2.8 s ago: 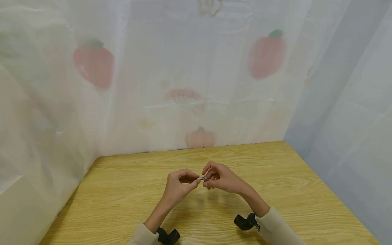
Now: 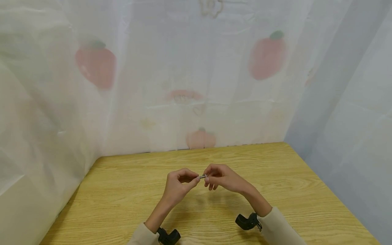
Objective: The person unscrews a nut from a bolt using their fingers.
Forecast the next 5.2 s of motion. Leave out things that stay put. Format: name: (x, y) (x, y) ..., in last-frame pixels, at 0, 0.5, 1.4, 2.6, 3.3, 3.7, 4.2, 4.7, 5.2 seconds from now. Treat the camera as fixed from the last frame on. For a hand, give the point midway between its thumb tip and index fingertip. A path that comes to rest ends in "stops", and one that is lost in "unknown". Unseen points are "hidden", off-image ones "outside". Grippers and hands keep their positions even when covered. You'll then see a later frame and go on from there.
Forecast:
small metal bolt: (201, 177) (200, 176) (201, 176) (202, 177) (202, 177) (202, 178) (202, 177) (200, 178) (192, 177)
left hand: (198, 179) (198, 179) (198, 179) (198, 179) (198, 179) (198, 180) (198, 179) (197, 180) (189, 177)
right hand: (204, 180) (204, 179) (203, 179) (203, 180) (203, 181) (203, 182) (204, 181) (208, 177) (210, 174)

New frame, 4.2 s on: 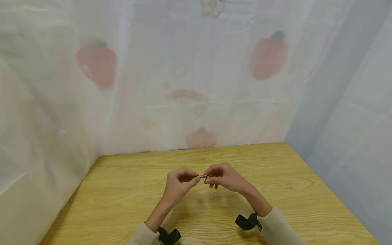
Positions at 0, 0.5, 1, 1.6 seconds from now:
small metal bolt: (202, 176) (200, 178) (192, 176) hidden
left hand: (198, 179) (197, 179) (189, 177) unknown
right hand: (204, 181) (207, 176) (209, 173) unknown

